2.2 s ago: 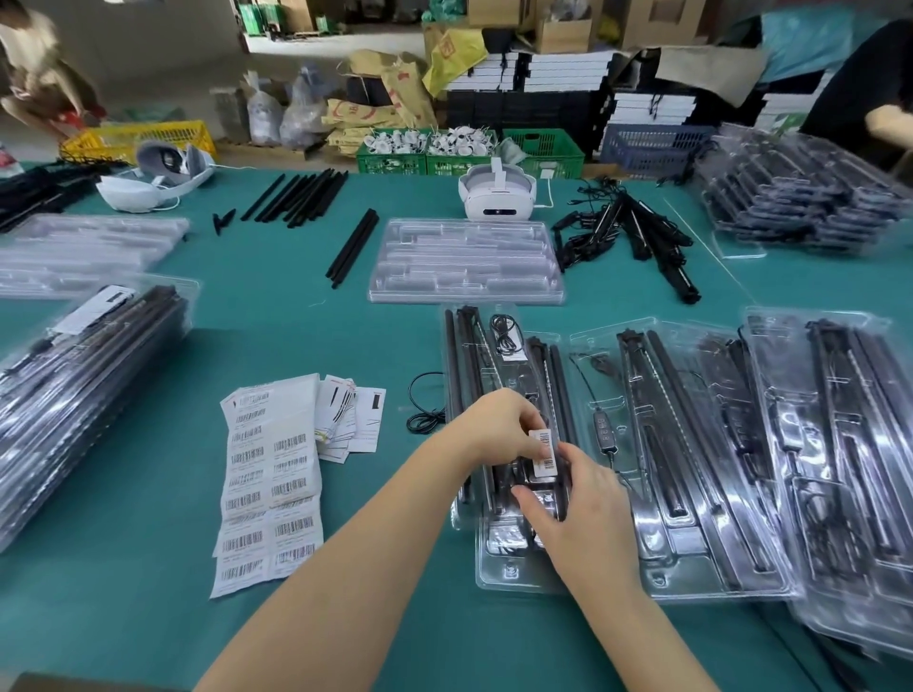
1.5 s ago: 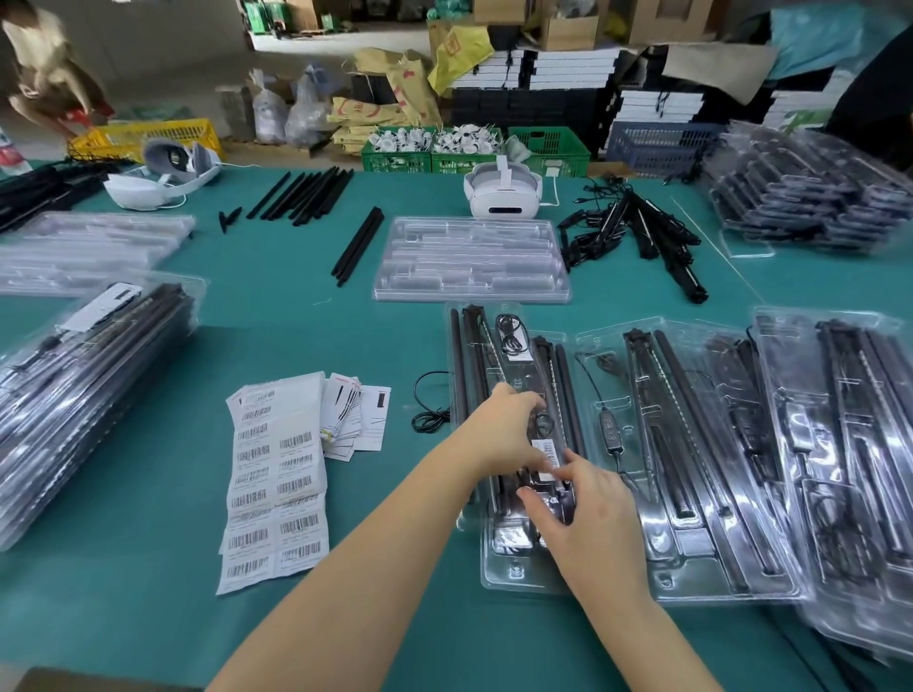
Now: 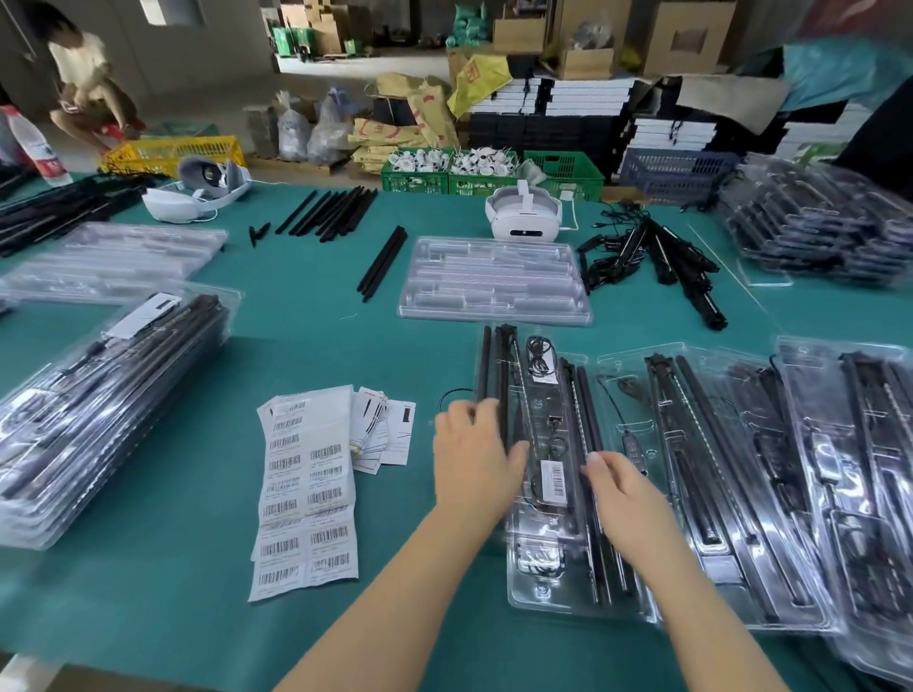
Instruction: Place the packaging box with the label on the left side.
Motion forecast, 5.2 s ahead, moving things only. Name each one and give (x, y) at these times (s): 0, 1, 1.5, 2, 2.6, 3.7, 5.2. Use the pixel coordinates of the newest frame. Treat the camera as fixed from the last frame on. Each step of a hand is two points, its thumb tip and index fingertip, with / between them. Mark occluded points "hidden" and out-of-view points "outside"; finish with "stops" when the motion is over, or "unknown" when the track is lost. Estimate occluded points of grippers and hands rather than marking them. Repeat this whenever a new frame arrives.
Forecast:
clear plastic package with black rods and barcode label: (559, 478) (309, 332) (186, 436) (199, 441) stops
clear plastic package with black rods: (491, 378) (491, 378) (491, 378) (491, 378) (491, 378) (563, 476) (564, 509)
black USB cable: (449, 401) (449, 401) (449, 401) (449, 401) (449, 401) (449, 401) (482, 354)
stack of filled clear plastic packages: (103, 407) (103, 407) (103, 407) (103, 407) (63, 412) (138, 385) (138, 385)
left hand: (524, 438)/(495, 399) (277, 408)/(300, 335) (221, 471)/(218, 403) (205, 411)/(199, 381) (137, 397)/(113, 352) (527, 465)/(505, 439) (474, 391)/(485, 380)
right hand: (589, 454)/(581, 454) (366, 541)/(374, 485) (306, 577)/(318, 508) (307, 577)/(321, 505) (305, 578)/(318, 507) (576, 467)/(591, 439) (489, 327)/(476, 348)

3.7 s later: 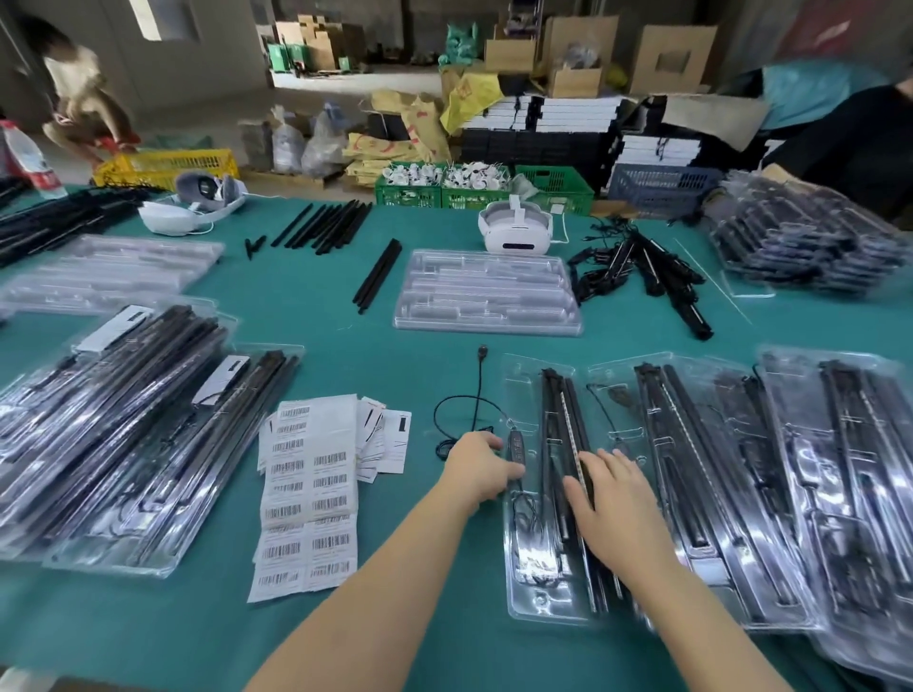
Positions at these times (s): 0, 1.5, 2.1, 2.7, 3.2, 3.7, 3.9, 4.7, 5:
clear plastic package with black rods: (556, 482) (558, 515) stops
black USB cable: (459, 431) (475, 361) (480, 370) (477, 372) (492, 373) (494, 374) (496, 367) (465, 375) (475, 365)
left hand: (521, 472)/(499, 447) (469, 400)/(480, 389) (461, 365)/(473, 347) (472, 373)/(479, 360) (479, 388)/(503, 358) (482, 408)/(493, 402) (460, 401)/(462, 375) (468, 375)/(470, 368) (473, 377)/(480, 355)
right hand: (569, 474)/(583, 446) (483, 337)/(471, 358) (483, 379)/(466, 380) (492, 374)/(479, 372) (505, 367)/(497, 361) (507, 369)/(498, 366) (515, 360)/(507, 356) (482, 371)/(474, 366) (489, 363)/(480, 359)

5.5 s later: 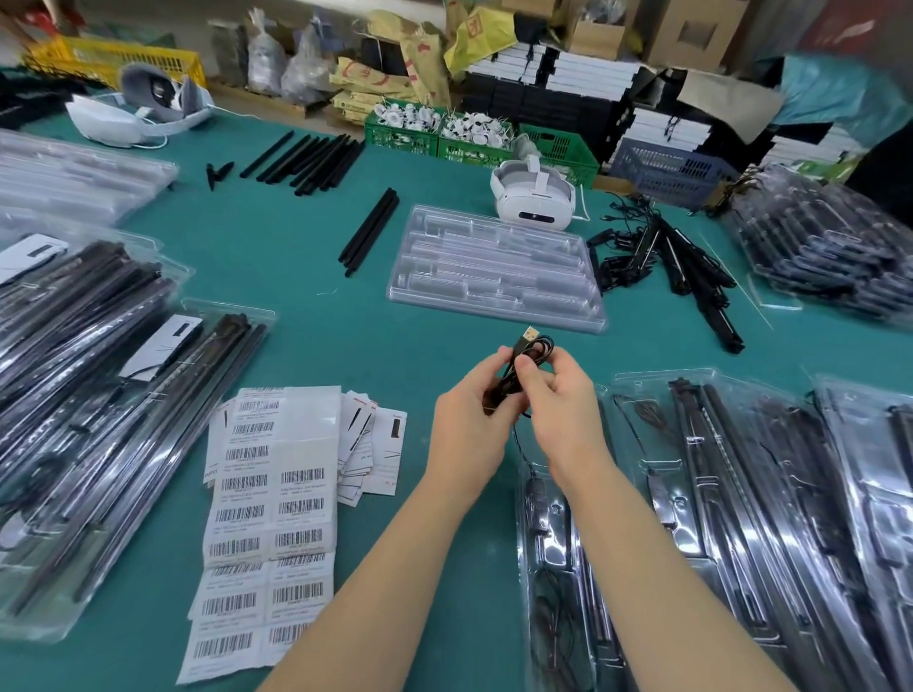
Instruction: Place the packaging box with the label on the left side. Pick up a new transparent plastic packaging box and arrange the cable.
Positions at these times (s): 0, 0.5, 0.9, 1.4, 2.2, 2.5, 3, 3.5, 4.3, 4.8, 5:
black USB cable: (518, 371) (462, 349) (484, 391) (480, 403) (501, 396) (492, 404) (474, 415) (473, 405) (485, 396) (476, 413) (475, 423)
left hand: (518, 393)/(509, 347) (446, 365)/(462, 343) (450, 401)/(461, 397) (467, 406)/(464, 420) (486, 403)/(504, 401) (470, 407)/(487, 410) (464, 401)/(477, 405) (482, 382)/(479, 390) (490, 390)/(479, 421) (479, 403)/(470, 424) (477, 408)/(475, 435)
right hand: (523, 359)/(518, 353) (488, 411)/(479, 405) (495, 407)/(515, 356) (492, 411)/(488, 391) (511, 417)/(498, 401) (509, 420)/(503, 396) (466, 433)/(476, 392) (476, 419)/(479, 426) (487, 441)/(492, 399) (521, 463)/(547, 409) (524, 460)/(548, 409)

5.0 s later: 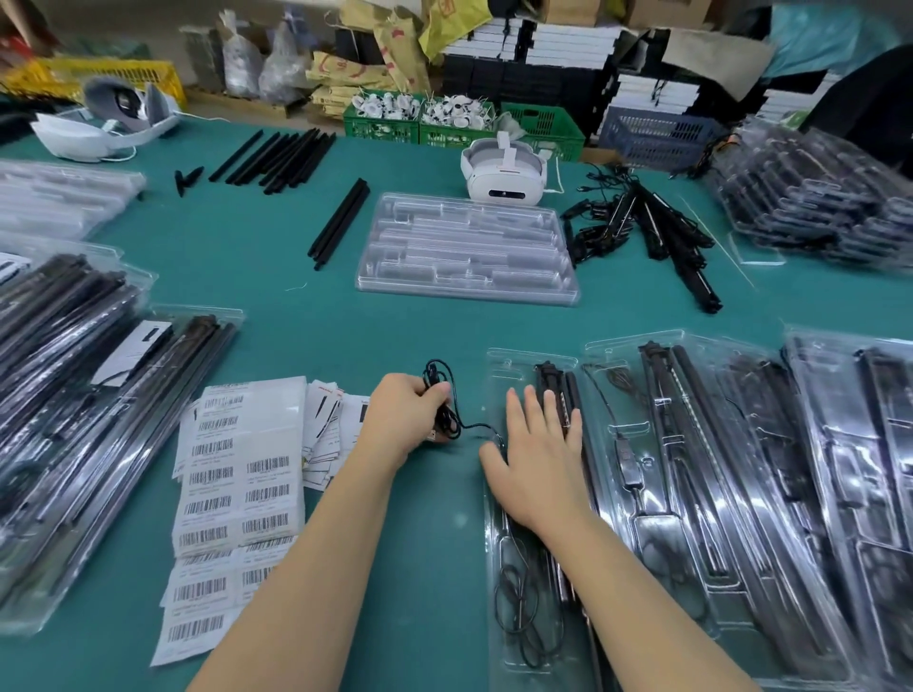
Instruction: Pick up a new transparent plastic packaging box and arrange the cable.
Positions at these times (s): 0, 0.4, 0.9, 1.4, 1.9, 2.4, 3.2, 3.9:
black USB cable: (442, 402) (478, 404) (434, 378) (440, 381) (459, 390) stops
left hand: (443, 387)/(443, 414) (478, 389)/(464, 419) (434, 360)/(452, 365) (439, 372)/(453, 381) (442, 395)/(466, 390) (458, 397)/(462, 387) (457, 384)/(455, 394) (459, 394)/(461, 396)
right hand: (490, 434)/(514, 383) (487, 438)/(495, 380) (474, 426)/(469, 406) (445, 391)/(442, 390) (461, 389)/(461, 394) (470, 389)/(447, 395) (478, 447)/(513, 379) (470, 455)/(505, 382)

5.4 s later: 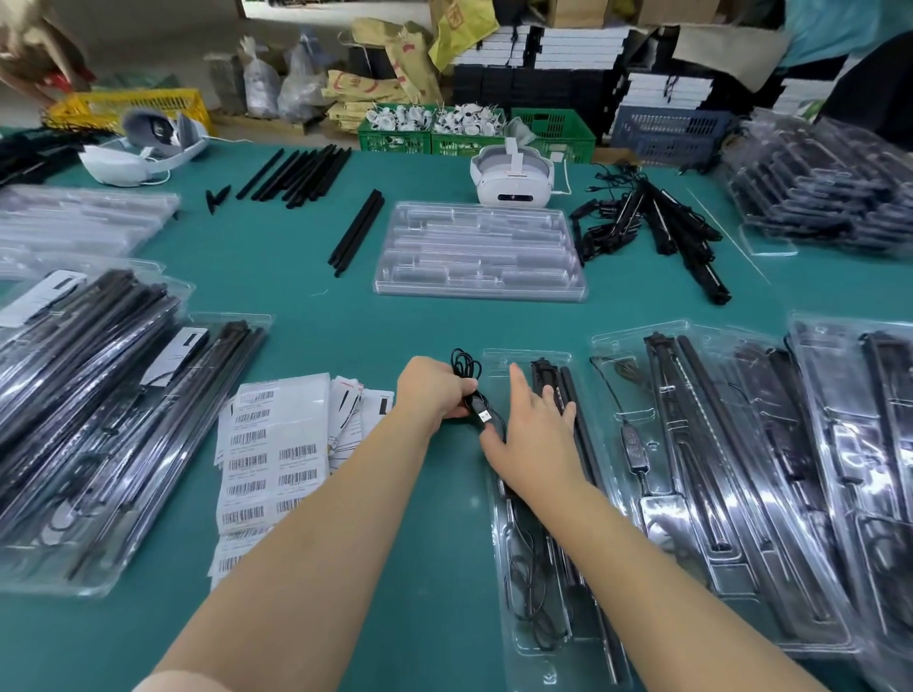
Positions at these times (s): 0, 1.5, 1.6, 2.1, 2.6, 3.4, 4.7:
black USB cable: (471, 387) (467, 380) (468, 379) (463, 386) (481, 380) (488, 389) (497, 390)
left hand: (474, 387)/(464, 392) (475, 382)/(472, 386) (475, 382)/(471, 384) (471, 383)/(466, 392) (489, 379)/(471, 376) (466, 382)/(463, 377) (486, 383)/(493, 361)
right hand: (492, 420)/(521, 361) (480, 418)/(521, 370) (481, 420)/(519, 370) (486, 421)/(513, 378) (490, 420)/(512, 384) (486, 423)/(502, 400) (491, 426)/(502, 399)

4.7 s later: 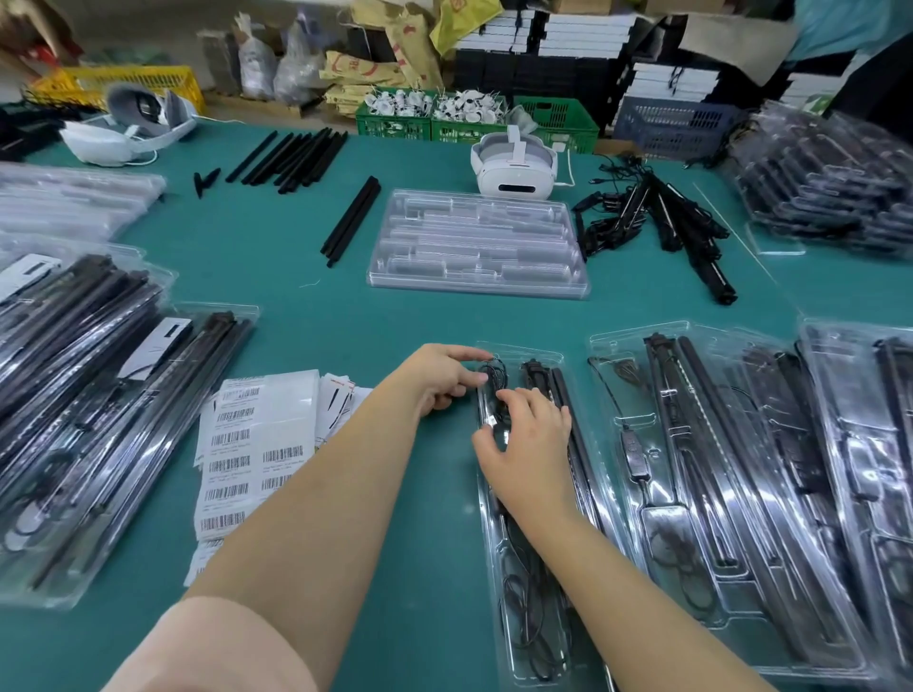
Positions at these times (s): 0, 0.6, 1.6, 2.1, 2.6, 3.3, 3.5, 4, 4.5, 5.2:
small white card: (361, 399) (361, 399) (361, 399) (361, 399) (361, 399) (367, 425) (386, 367) (455, 417) (455, 410) (457, 404)
left hand: (483, 383)/(491, 359) (469, 388)/(496, 358) (457, 378)/(458, 363) (481, 402)/(475, 368) (335, 409)/(336, 372) (395, 402)/(383, 370) (409, 346)/(400, 345) (454, 398)/(453, 398) (451, 397)/(462, 393) (451, 390)/(463, 387)
right hand: (488, 429)/(500, 401) (486, 428)/(500, 399) (481, 428)/(494, 401) (476, 431)/(494, 412) (479, 429)/(494, 406) (485, 430)/(496, 405) (489, 429)/(495, 421) (487, 430)/(494, 441) (488, 429)/(497, 413) (490, 432)/(498, 411)

